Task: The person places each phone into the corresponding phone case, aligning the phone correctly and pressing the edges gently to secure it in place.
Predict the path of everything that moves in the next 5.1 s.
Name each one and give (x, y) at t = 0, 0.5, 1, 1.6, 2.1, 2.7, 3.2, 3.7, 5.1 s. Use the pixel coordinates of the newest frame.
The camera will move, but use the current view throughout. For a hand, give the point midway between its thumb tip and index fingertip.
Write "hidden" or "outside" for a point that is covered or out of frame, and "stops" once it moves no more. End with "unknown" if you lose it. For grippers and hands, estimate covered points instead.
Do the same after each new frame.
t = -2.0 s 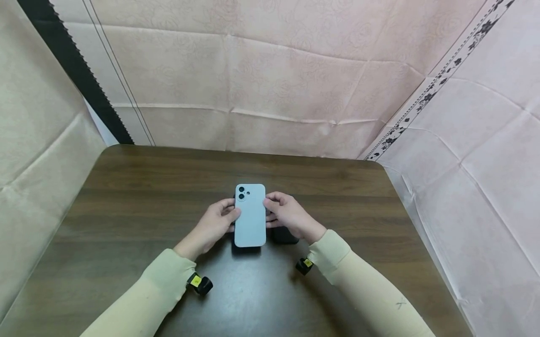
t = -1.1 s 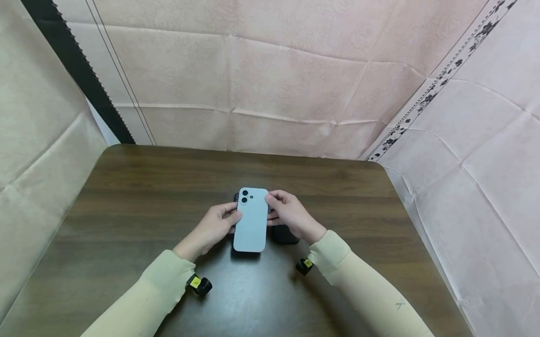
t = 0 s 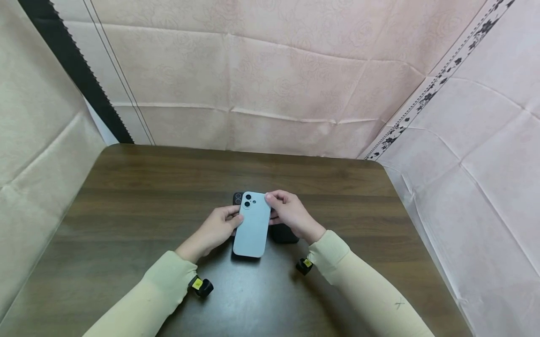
right hand: (263, 197) (264, 198) (264, 199) (257, 203) (254, 206) (255, 207) (254, 206) (256, 204) (264, 195)

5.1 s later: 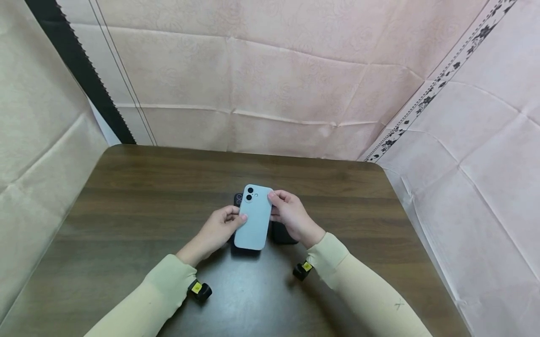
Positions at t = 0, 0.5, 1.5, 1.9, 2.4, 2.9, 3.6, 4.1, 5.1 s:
phone in light blue case: (254, 217) (258, 210) (246, 198) (247, 199) (242, 205) (242, 207) (238, 204) (234, 202) (240, 207)
left hand: (245, 217) (245, 226) (239, 214) (238, 213) (230, 200) (231, 204) (226, 202) (221, 200) (227, 204)
right hand: (266, 196) (271, 191) (251, 208) (251, 211) (248, 218) (249, 210) (244, 218) (241, 224) (247, 213)

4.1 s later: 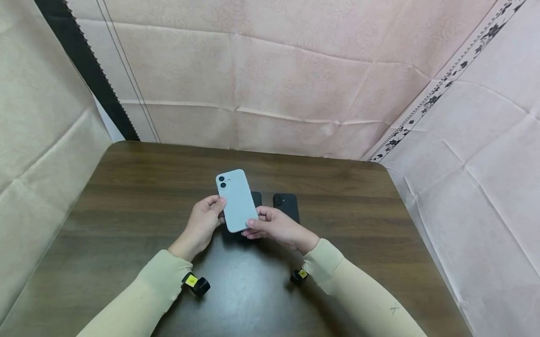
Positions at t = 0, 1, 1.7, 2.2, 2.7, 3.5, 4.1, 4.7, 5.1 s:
phone in light blue case: (237, 200) (242, 205) (249, 220) (248, 218) (256, 208) (238, 217) (213, 218) (204, 217) (202, 216)
left hand: (224, 198) (230, 202) (239, 213) (239, 211) (241, 221) (225, 210) (200, 216) (190, 214) (190, 213)
right hand: (244, 222) (249, 211) (259, 194) (259, 195) (267, 191) (249, 198) (224, 211) (212, 214) (210, 216)

